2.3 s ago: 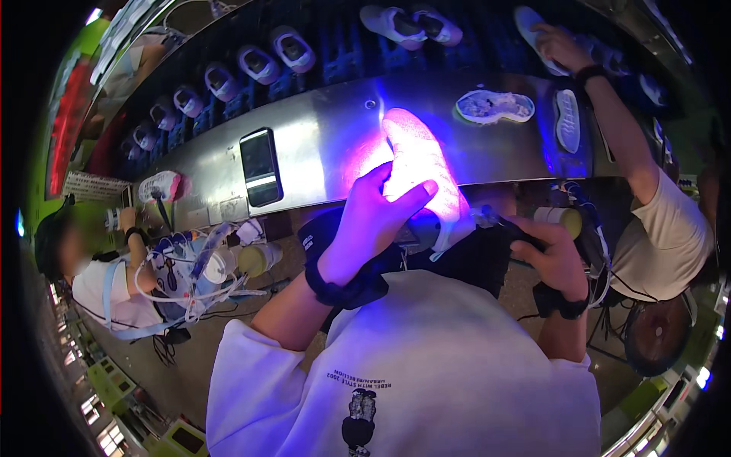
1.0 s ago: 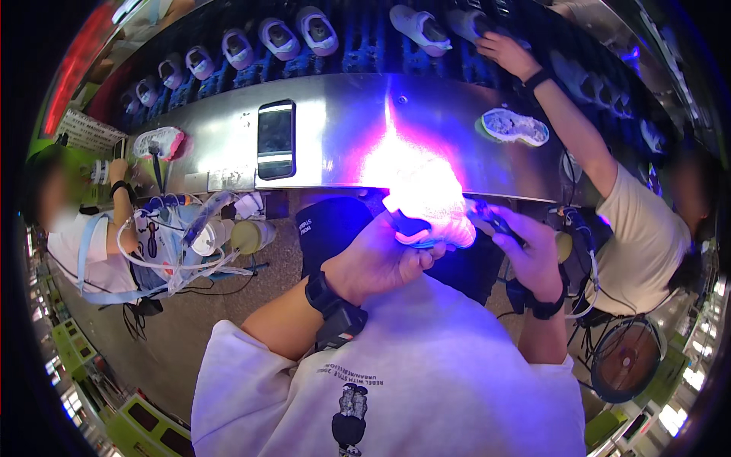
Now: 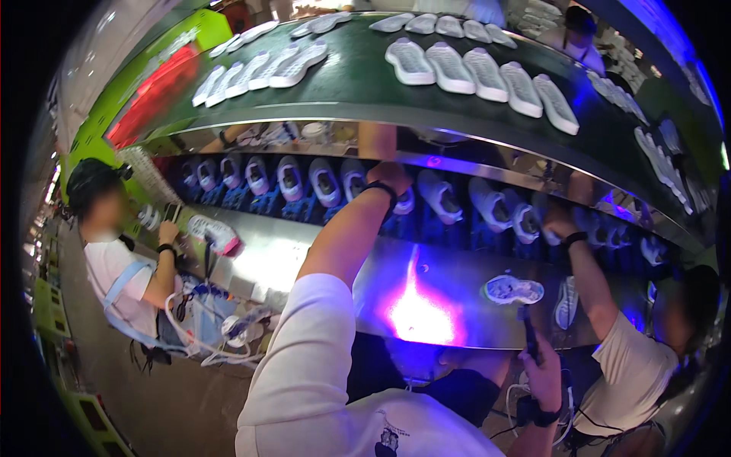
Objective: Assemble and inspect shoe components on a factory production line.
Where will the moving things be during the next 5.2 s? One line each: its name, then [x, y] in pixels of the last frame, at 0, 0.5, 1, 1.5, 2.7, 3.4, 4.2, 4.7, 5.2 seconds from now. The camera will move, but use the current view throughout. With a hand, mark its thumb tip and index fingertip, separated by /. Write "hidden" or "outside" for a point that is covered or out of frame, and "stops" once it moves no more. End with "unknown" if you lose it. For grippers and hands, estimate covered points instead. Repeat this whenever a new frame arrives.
black-handled brush: [530, 335] [513, 303] [506, 303] [521, 312] [516, 380] [511, 382] [509, 364] [515, 357] [508, 377]
white knit shoe upper: [401, 198] [421, 197] stops
white knit shoe upper: [440, 197] [440, 197] [466, 206] [452, 305] [470, 361] [467, 346] [455, 357] [468, 357] [468, 355]
left hand: [407, 178]/[397, 177] [471, 195]/[467, 175] [470, 198]/[456, 190] [455, 336]/[446, 297] [454, 363]/[477, 362] [442, 349]/[474, 328] [438, 382]/[454, 343] [461, 387]/[471, 357] [469, 367]/[471, 354]
right hand: [525, 358]/[529, 332] [504, 322]/[510, 304] [496, 319]/[504, 302] [513, 331]/[518, 315] [513, 393]/[510, 373] [504, 393]/[500, 381] [508, 379]/[507, 359] [516, 371]/[513, 349] [504, 388]/[501, 374]

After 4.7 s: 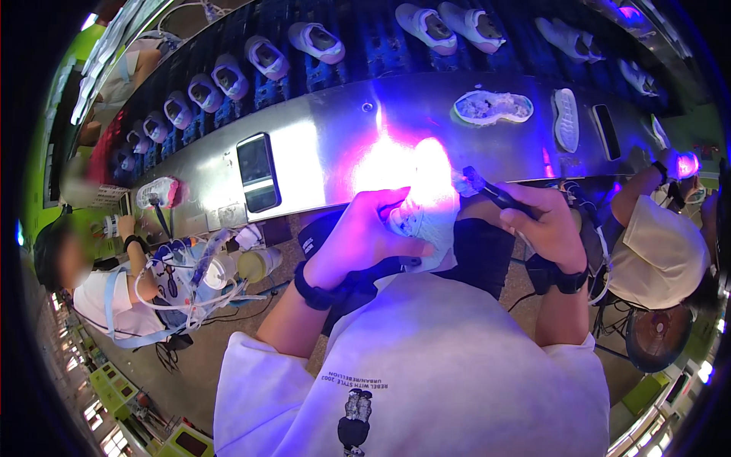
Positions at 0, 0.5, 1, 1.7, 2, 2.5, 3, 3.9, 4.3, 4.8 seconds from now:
black-handled brush: [497, 195] [497, 228] [488, 227] [510, 218] [504, 204] [475, 190] [447, 186] [529, 215] [534, 193] [544, 162]
white knit shoe upper: [428, 206] [429, 203] [401, 192] [413, 183] [424, 199] [412, 199] [389, 188] [431, 182] [422, 121] [340, 55]
left hand: [426, 252]/[431, 204] [427, 220]/[430, 200] [398, 210]/[395, 186] [399, 175]/[406, 172] [387, 175]/[413, 184] [373, 198]/[408, 211] [353, 195]/[363, 171] [418, 191]/[455, 198] [411, 152]/[405, 93] [340, 28]/[321, 28]
right hand: [502, 217]/[490, 185] [495, 244]/[487, 223] [494, 249]/[482, 219] [510, 240]/[507, 209] [513, 225]/[504, 189] [482, 207]/[471, 175] [457, 205]/[446, 176] [537, 242]/[538, 202] [532, 215]/[529, 187] [543, 188]/[544, 167]

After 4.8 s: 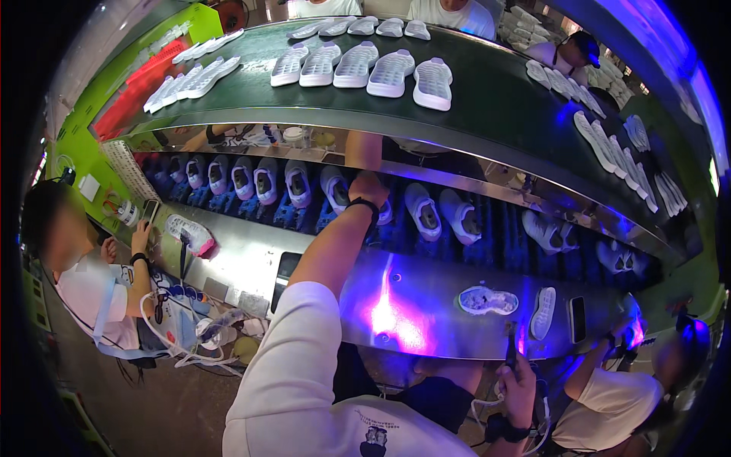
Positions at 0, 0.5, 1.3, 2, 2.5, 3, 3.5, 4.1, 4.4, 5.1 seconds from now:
black-handled brush: [511, 348] [493, 318] [489, 322] [495, 323] [498, 360] [503, 363] [497, 397] [496, 392] [490, 400] [497, 376]
white knit shoe upper: [380, 206] [433, 235] stops
white knit shoe upper: [423, 210] [426, 205] [471, 218] [435, 316] [478, 386] [486, 402] [489, 394] [481, 382] [472, 374] [457, 370]
left hand: [390, 184]/[376, 175] [439, 236]/[433, 201] [467, 243]/[467, 211] [412, 330]/[407, 295] [439, 366]/[447, 341] [441, 389]/[461, 389] [446, 381]/[466, 384] [434, 371]/[465, 357] [424, 364]/[455, 344] [428, 379]/[444, 348]
right hand: [503, 369]/[510, 352] [487, 334]/[492, 318] [482, 336]/[488, 321] [486, 339]/[490, 323] [492, 375]/[498, 356] [501, 379]/[508, 360] [492, 411]/[493, 396] [492, 402]/[489, 390] [482, 409]/[481, 394] [492, 390]/[494, 373]

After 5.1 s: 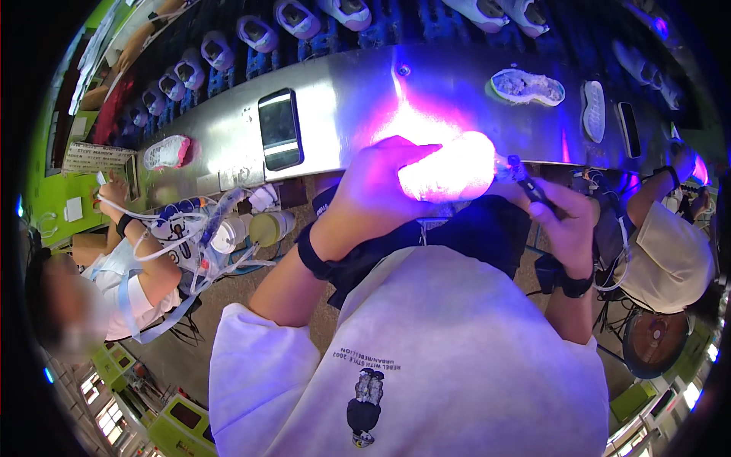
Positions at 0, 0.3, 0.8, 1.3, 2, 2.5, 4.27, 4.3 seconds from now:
black-handled brush: [530, 186] [524, 159] [526, 172] [513, 163] [535, 202] [529, 165] [561, 161] [560, 157]
white knit shoe upper: [449, 169] [455, 175] [470, 173] [460, 177] [457, 147] [452, 165] [382, 31] [385, 30]
left hand: [428, 200]/[437, 148] [446, 216]/[447, 163] [475, 203]/[476, 172] [463, 192]/[457, 179] [456, 132]/[457, 147] [420, 142]/[448, 158] [379, 3]/[369, 4] [388, 2]/[378, 2]
right hand: [527, 210]/[524, 182] [531, 183]/[522, 161] [527, 191]/[519, 173] [520, 184]/[515, 160] [536, 220]/[540, 198] [549, 189]/[542, 155] [557, 182]/[558, 165] [557, 182]/[558, 166]

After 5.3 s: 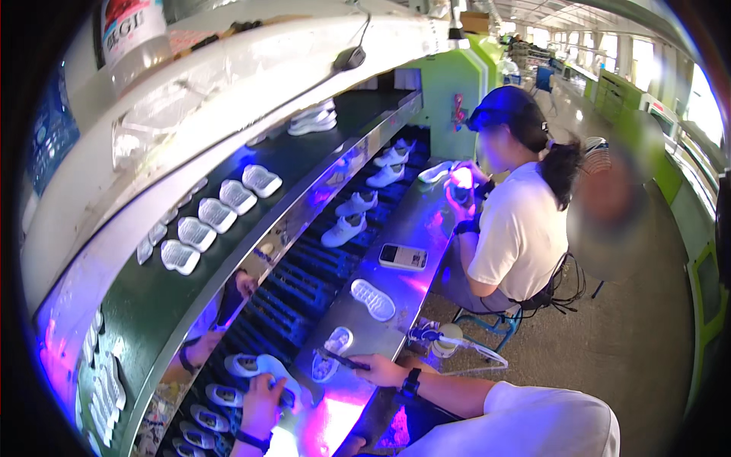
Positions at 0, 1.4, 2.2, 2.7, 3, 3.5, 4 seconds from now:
black-handled brush: [343, 360] [354, 416] [389, 402] [395, 413] [389, 407] [385, 394] [368, 391]
white knit shoe upper: [280, 380] [342, 454] [338, 433] [335, 434] [336, 434] [346, 428] [350, 426]
left hand: [278, 397]/[284, 381] outside [328, 446]/[329, 429] [333, 453]/[315, 432] [334, 455]/[316, 434] [358, 449]/[333, 427] [368, 444]/[343, 426]
right hand: [354, 374]/[346, 361] [367, 419]/[350, 410] [397, 410]/[388, 402] [398, 420]/[393, 416] [399, 412]/[385, 404] [393, 398]/[383, 392] [379, 398]/[366, 390]

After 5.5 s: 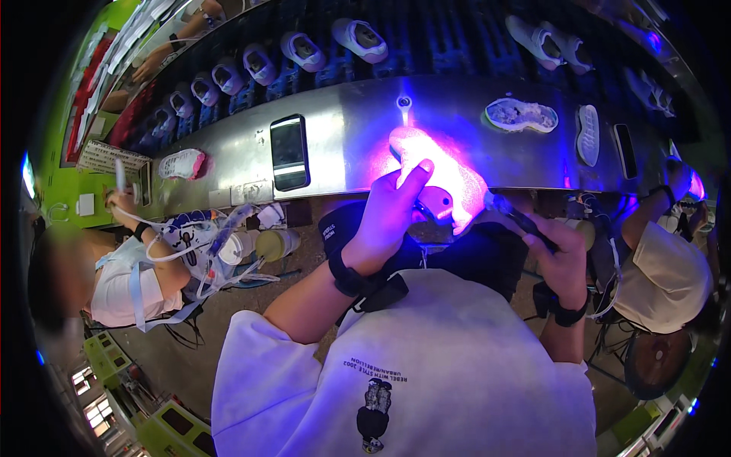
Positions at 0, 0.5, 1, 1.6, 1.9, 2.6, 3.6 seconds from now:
black-handled brush: [520, 218] [509, 197] [498, 191] [492, 194] [535, 175] [527, 141] [532, 135]
white knit shoe upper: [441, 177] [430, 187] [433, 198] [438, 178] [428, 159] [415, 47] [410, 34]
left hand: [430, 166]/[438, 175] [395, 176]/[427, 183] [409, 195]/[443, 210] [432, 192]/[434, 147] [408, 157]/[404, 122] [422, 29]/[400, 32] [388, 115]/[388, 131]
right hand: [525, 241]/[528, 219] [524, 217]/[520, 188] [506, 212]/[505, 180] [500, 217]/[497, 192] [533, 202]/[530, 180] [526, 160]/[528, 140] [525, 154]/[529, 139]

